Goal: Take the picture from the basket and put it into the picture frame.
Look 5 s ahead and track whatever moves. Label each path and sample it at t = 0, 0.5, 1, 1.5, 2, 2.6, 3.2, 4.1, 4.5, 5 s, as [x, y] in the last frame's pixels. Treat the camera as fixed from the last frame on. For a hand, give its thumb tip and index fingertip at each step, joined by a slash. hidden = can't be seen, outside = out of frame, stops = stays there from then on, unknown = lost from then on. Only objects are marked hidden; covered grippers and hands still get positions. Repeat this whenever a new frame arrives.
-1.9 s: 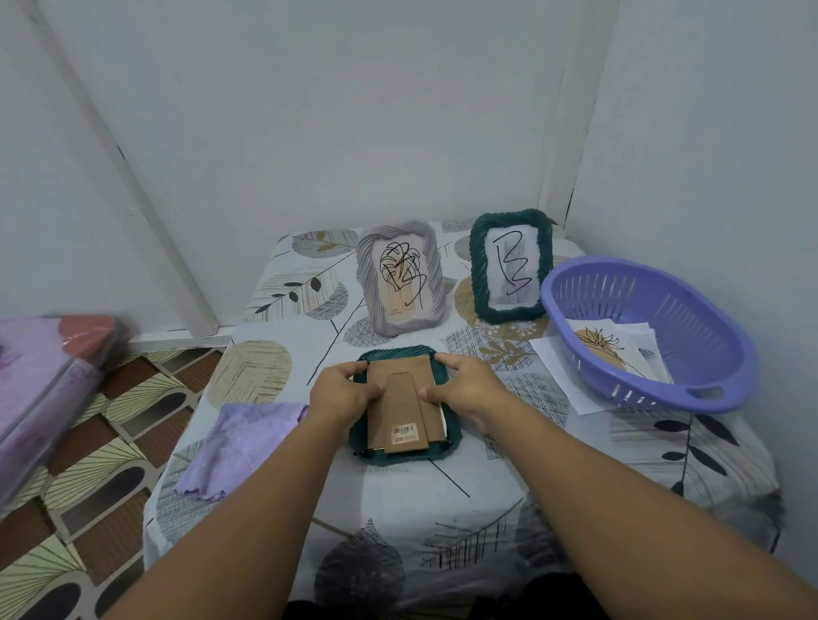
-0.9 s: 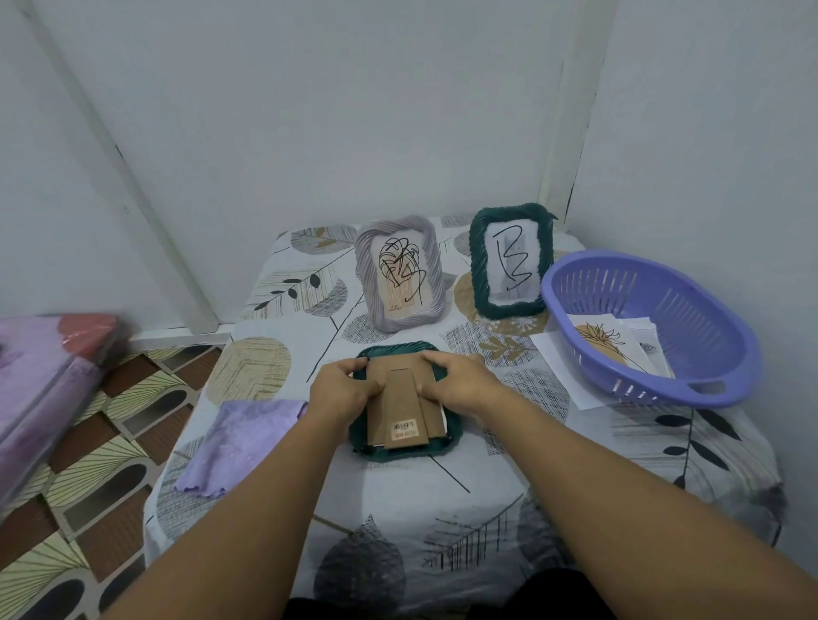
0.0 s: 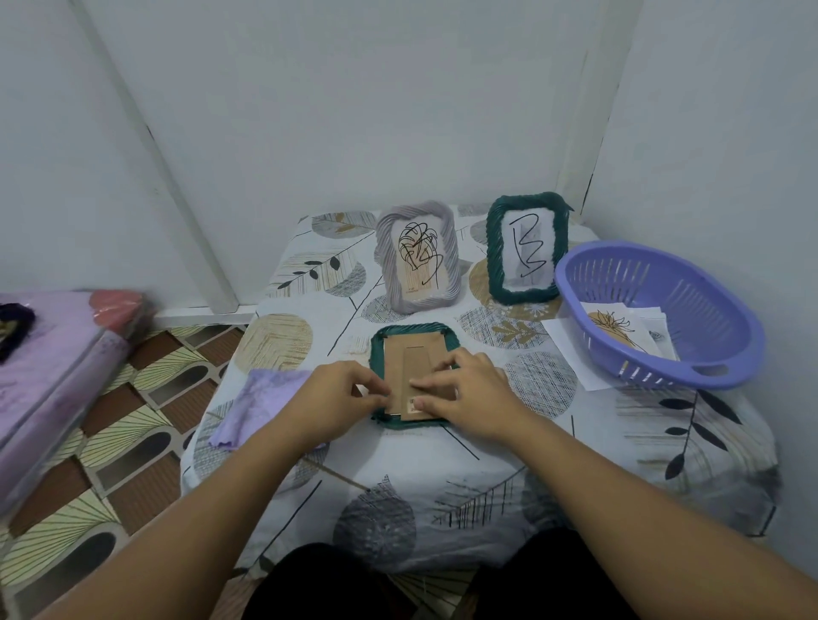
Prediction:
green picture frame: [415, 375] [416, 374] [416, 374] [417, 375] [418, 374] [417, 375] [417, 374] [428, 363] [445, 344] [445, 347]
left hand: [388, 397]/[390, 395] [388, 411]/[390, 413] [382, 407]/[387, 413] [415, 398]/[419, 386] [425, 404]/[413, 395] [424, 408]/[411, 395] [424, 405]/[408, 397] [382, 363]/[385, 352] [439, 337]/[442, 312] [404, 334]/[405, 327]
right hand: [412, 396]/[409, 376] [412, 397]/[411, 377] [410, 397]/[409, 377] [424, 384]/[414, 379] [439, 405]/[437, 394] [445, 416]/[445, 404] [444, 408]/[447, 400] [442, 354]/[441, 362] [439, 280]/[430, 300] [467, 311]/[435, 323]

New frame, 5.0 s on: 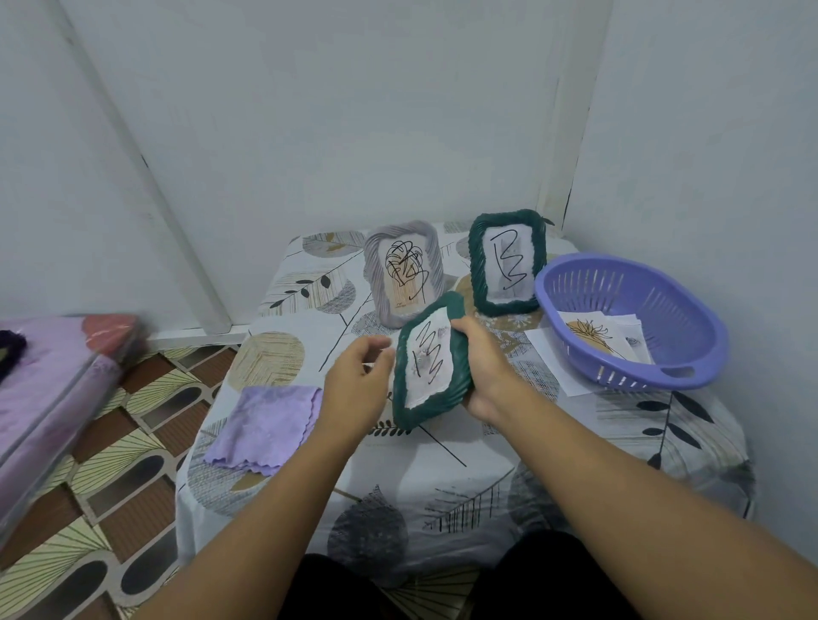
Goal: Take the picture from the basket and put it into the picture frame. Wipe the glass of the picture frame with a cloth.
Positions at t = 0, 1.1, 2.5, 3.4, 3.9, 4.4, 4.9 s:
green picture frame: [431, 359] [349, 322] [407, 396] [402, 400] [407, 396] [411, 393] [398, 371]
lilac cloth: [265, 427] [265, 427] [271, 429] [361, 368] [446, 363] [445, 377] [430, 349]
left hand: [390, 348]/[392, 341] [317, 318]/[317, 315] [270, 413]/[240, 412] [367, 350]/[361, 351] [373, 374]/[350, 382] [386, 381]/[370, 386] [376, 368]/[378, 359]
right hand: [450, 324]/[420, 336] [416, 363]/[405, 362] [426, 379]/[442, 376] [379, 353]/[386, 348] [453, 350]/[455, 349] [449, 365]/[454, 366] [443, 325]/[444, 327]

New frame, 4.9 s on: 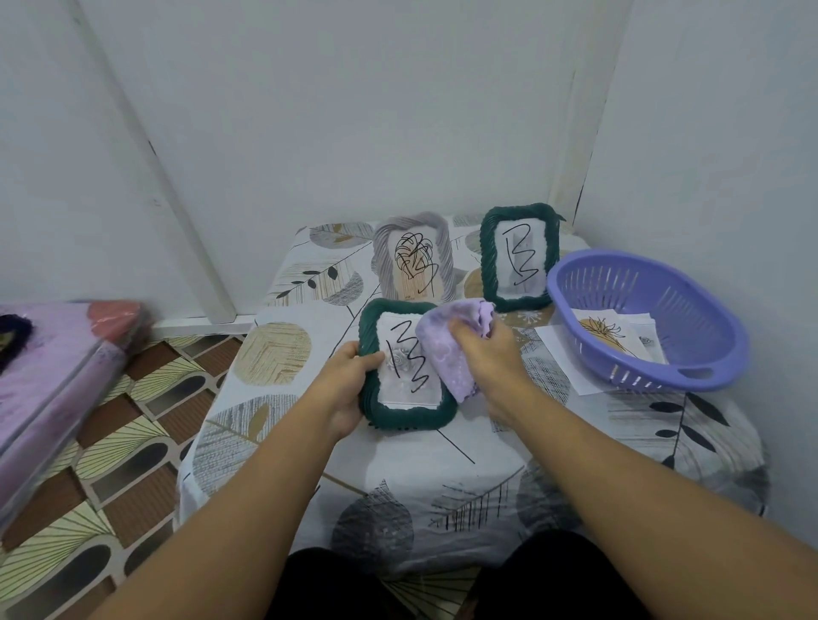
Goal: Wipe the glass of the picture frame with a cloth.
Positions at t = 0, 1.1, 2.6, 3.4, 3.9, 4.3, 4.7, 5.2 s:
lilac cloth: [451, 343] [408, 362] [389, 389] [384, 388] [394, 397] [396, 395] [398, 398] [399, 408]
left hand: [384, 361]/[386, 352] [387, 357]/[386, 345] [378, 382]/[378, 349] stops
right hand: [454, 319]/[454, 321] [414, 368]/[398, 339] [395, 385]/[385, 373] [391, 391]/[381, 374] [396, 387]/[387, 381] [393, 385]/[389, 379] [397, 394]/[392, 385] [402, 410]/[392, 393]

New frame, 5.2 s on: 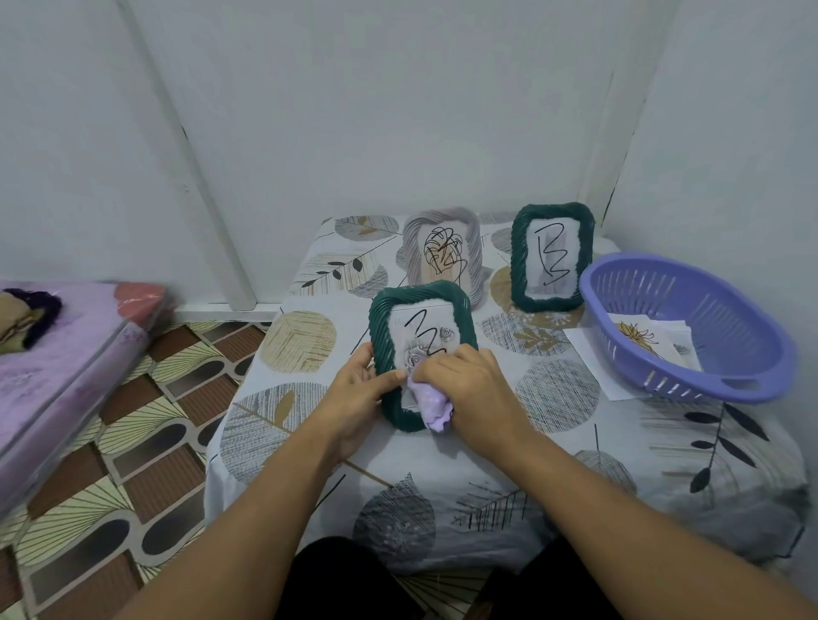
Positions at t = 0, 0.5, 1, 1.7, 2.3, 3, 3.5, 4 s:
lilac cloth: [431, 401] [431, 392] [429, 386] [435, 414] [426, 387] [417, 361] [417, 373] [413, 353]
right hand: [431, 404]/[421, 387] [427, 382]/[419, 374] [436, 379]/[419, 374] [438, 407]/[422, 401] [429, 381]/[415, 372] [426, 363]/[407, 346] [420, 374]/[405, 357] [410, 361]/[401, 332]

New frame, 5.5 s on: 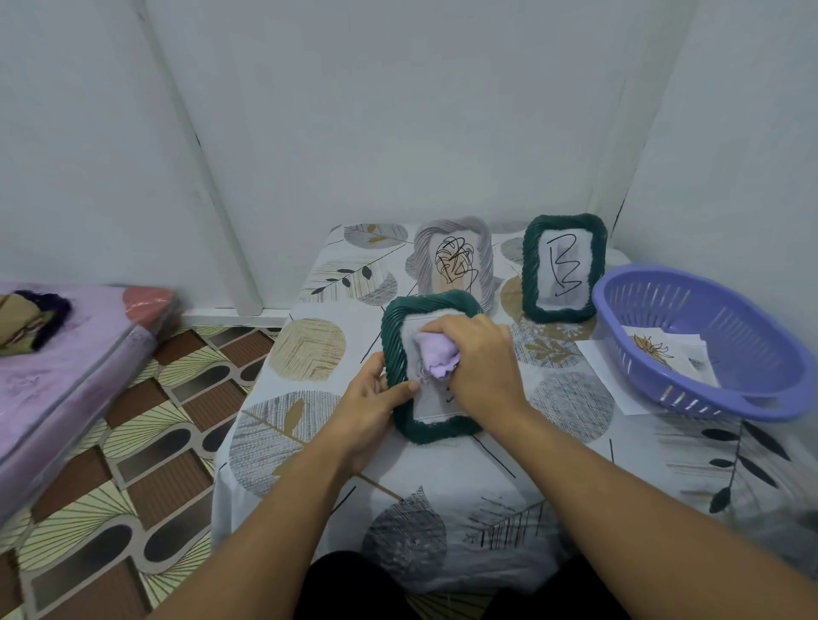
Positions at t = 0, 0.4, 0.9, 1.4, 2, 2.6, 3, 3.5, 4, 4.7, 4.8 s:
lilac cloth: [437, 353] [446, 342] [441, 349] [453, 346] [460, 360] [455, 380] [449, 371] [450, 357] [439, 371] [444, 369] [448, 357]
right hand: [439, 362]/[426, 333] [451, 355]/[435, 325] [446, 360]/[430, 333] [455, 366]/[439, 327] [469, 382]/[452, 337] [460, 400]/[447, 355] [455, 394]/[446, 346] [460, 377]/[448, 336] [441, 393]/[433, 348] [453, 386]/[441, 344] [456, 378]/[445, 337]

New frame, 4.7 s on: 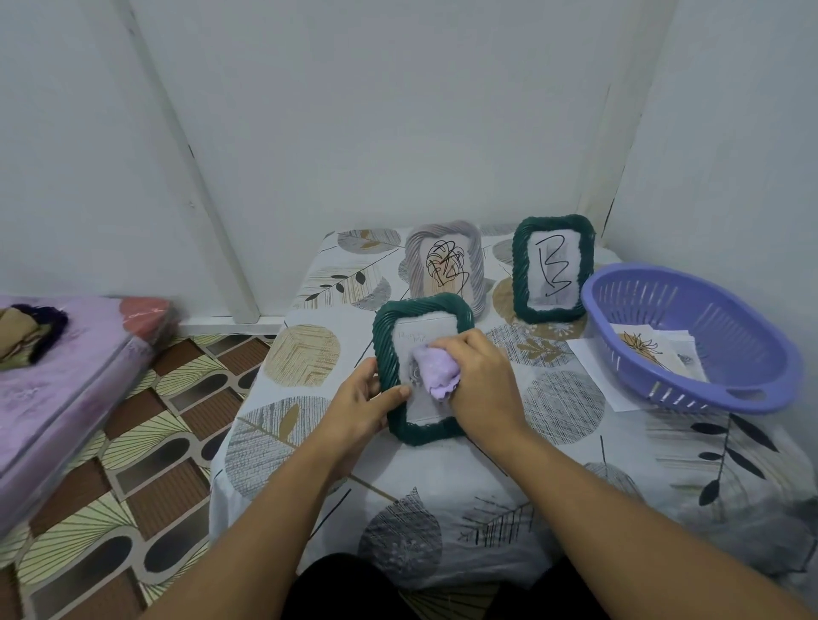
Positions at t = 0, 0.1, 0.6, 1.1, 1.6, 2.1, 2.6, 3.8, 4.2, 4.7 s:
lilac cloth: [436, 371] [439, 360] [472, 348] [446, 380] [437, 355] [461, 381] [443, 397] [457, 402] [458, 399] [464, 405]
right hand: [445, 388]/[432, 346] [448, 380]/[435, 339] [476, 354]/[465, 325] [449, 407]/[437, 360] [443, 376]/[430, 333] [466, 401]/[455, 359] [450, 414]/[434, 372] [466, 425]/[452, 379] [470, 420]/[451, 376] [466, 433]/[455, 383]

